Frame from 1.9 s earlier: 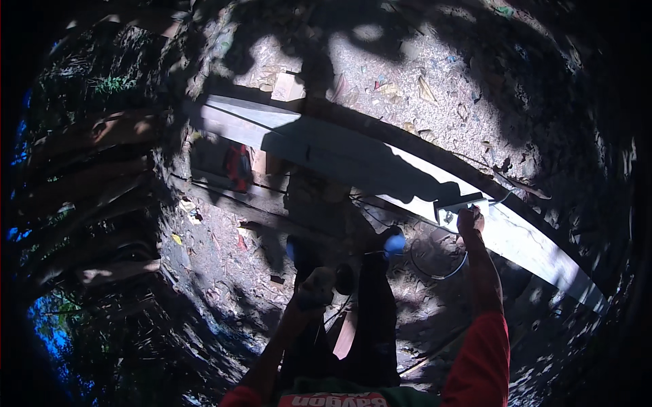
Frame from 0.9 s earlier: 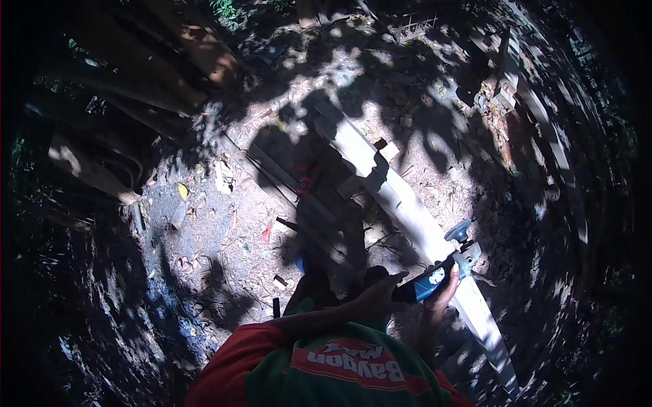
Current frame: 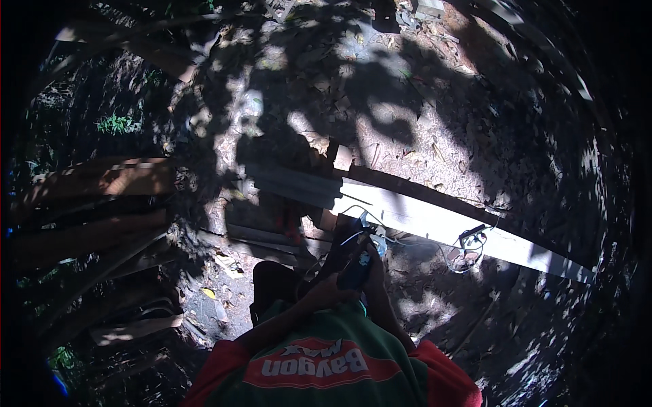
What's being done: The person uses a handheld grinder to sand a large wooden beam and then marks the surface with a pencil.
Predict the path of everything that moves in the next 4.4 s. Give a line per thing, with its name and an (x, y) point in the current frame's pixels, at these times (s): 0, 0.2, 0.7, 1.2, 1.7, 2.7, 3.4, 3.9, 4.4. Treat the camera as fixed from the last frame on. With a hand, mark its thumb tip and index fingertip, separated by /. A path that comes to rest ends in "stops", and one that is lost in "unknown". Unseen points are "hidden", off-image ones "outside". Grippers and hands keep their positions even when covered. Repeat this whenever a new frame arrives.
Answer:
blue angle grinder: (363, 259) (366, 247) (332, 229) (352, 219) (361, 225) (364, 201) (382, 204) (355, 198) (369, 200)
left hand: (358, 295)/(344, 280) (359, 283)/(343, 263) (320, 253)/(315, 237) (341, 244)/(341, 235) (349, 255)/(343, 238) (368, 231)/(364, 231) (379, 234)/(374, 232) (361, 226)/(359, 225) (370, 229)/(367, 228)
right hand: (371, 248)/(364, 247) (379, 238)/(377, 236) (340, 222)/(346, 225) (364, 207)/(356, 211) (371, 216)/(374, 219) (361, 201)/(376, 195) (378, 195)/(393, 194) (348, 191)/(368, 186) (359, 191)/(374, 190)

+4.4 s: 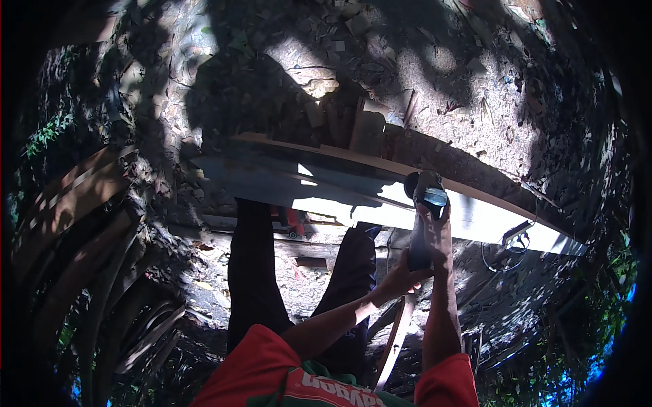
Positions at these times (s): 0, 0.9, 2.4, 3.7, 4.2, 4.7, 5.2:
blue angle grinder: (427, 216) (288, 176) (269, 175) (342, 193) (383, 205) (428, 225) (379, 242)
left hand: (430, 273)/(418, 255) (225, 168)/(213, 163) (223, 195)/(225, 187) (217, 195)/(218, 187) (214, 195)/(214, 188) (202, 205)/(200, 200) (376, 299)/(362, 264)
right hand: (416, 206)/(431, 193) (277, 164)/(307, 137) (256, 161)/(285, 138) (332, 179)/(360, 160) (375, 190)/(398, 173) (434, 209)/(439, 203) (391, 234)/(385, 230)

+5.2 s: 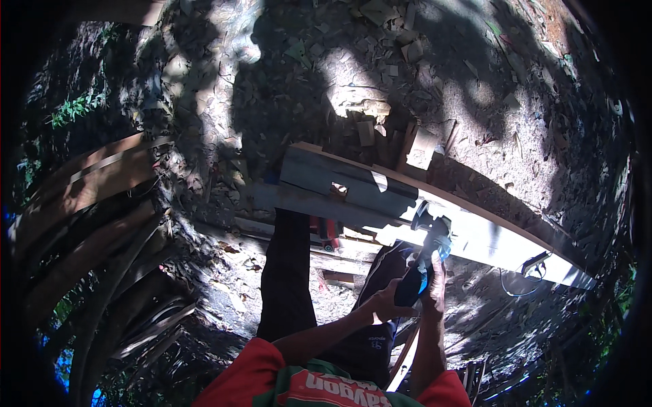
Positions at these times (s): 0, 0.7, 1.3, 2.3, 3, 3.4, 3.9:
blue angle grinder: (424, 260) (463, 290) (497, 253) stops
thin wooden strip: (328, 213) (328, 213) (328, 213) (328, 213) (328, 213) (328, 213) (405, 172)
left hand: (413, 313)/(400, 281) (419, 329)/(420, 319) (341, 260)/(332, 255) (239, 257)/(234, 248) (162, 274)/(164, 269) (126, 257)/(124, 251) (332, 214)/(350, 196)
right hand: (436, 254)/(428, 250) (463, 288)/(456, 284) (487, 248)/(496, 256) (398, 306)/(415, 302) (195, 329)/(198, 322) (173, 294)/(171, 286) (344, 238)/(346, 235)

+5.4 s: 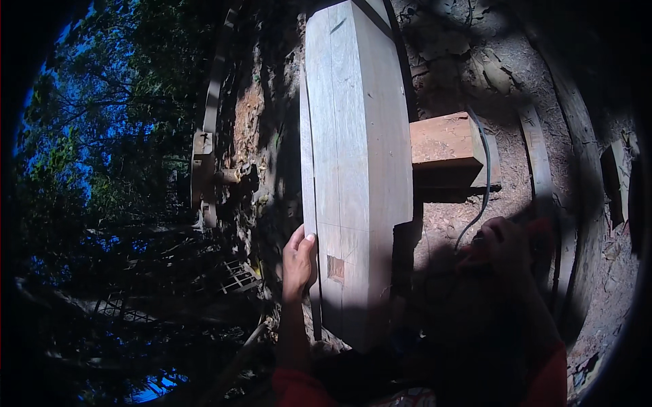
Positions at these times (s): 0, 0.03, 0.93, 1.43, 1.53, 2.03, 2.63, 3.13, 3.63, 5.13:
thin wooden strip: (308, 183) (309, 184) (310, 191) (310, 192) (311, 193) (310, 194) (312, 200) stops
left hand: (311, 237)/(313, 223) (311, 237)/(313, 223) (317, 231)/(319, 223) (317, 222)/(317, 217) (317, 222)/(317, 218) (318, 224)/(318, 217) (320, 223)/(322, 217) (318, 223)/(322, 216) (319, 223)/(322, 215) (299, 171)/(309, 176)
right hand: (488, 229)/(489, 229) (488, 229)/(489, 229) (489, 227)/(490, 230) (490, 225)/(491, 226) (490, 224)/(492, 226) (490, 223)/(492, 224) (490, 222)/(491, 221) (488, 222)/(490, 220) (487, 223)/(489, 222) (275, 164)/(298, 162)

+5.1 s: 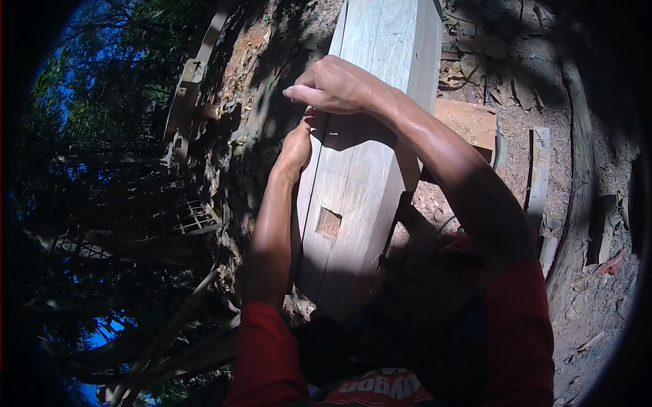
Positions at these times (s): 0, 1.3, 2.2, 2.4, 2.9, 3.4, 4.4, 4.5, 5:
thin wooden strip: (314, 148) (325, 118) (319, 137) (320, 135) (319, 142) (320, 131) (315, 150) (315, 151) (320, 153)
left hand: (308, 111)/(313, 121) (314, 102)/(328, 115) (314, 99)/(322, 116) (316, 99)/(325, 115) (312, 100)/(317, 109) (313, 103)/(332, 117) (317, 95)/(326, 105) stops
right hand: (292, 94)/(314, 101) (301, 34)/(314, 40) (296, 28)/(310, 37) (295, 33)/(308, 42) (289, 61)/(305, 68) (276, 196)/(287, 186) (281, 280)/(286, 272) (281, 278)/(283, 270) (298, 252)/(297, 248)

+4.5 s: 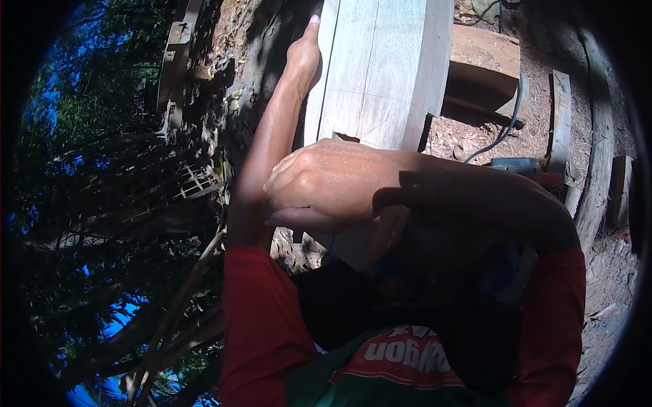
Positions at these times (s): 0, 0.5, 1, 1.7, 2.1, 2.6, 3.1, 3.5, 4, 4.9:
thin wooden strip: (317, 81) (323, 83) (324, 84) (321, 88) (319, 83) (322, 89) (325, 89) (322, 89) (320, 90) (355, 246)
left hand: (317, 18)/(325, 30) (318, 16)/(329, 33) (318, 17)/(334, 32) (318, 17)/(330, 33) (317, 19)/(330, 36) (319, 16)/(330, 35) (319, 18)/(333, 35) (320, 14)/(327, 29) (324, 18)/(335, 27) (341, 291)/(354, 295)
right hand: (285, 219)/(288, 211) (305, 185)/(303, 182) (315, 174)/(309, 172) (315, 179)/(320, 172) (323, 185)/(333, 179) (329, 190)/(330, 181) (335, 194)/(337, 185) (338, 153)/(337, 138) (341, 154)/(335, 139) (407, 164)/(396, 143)

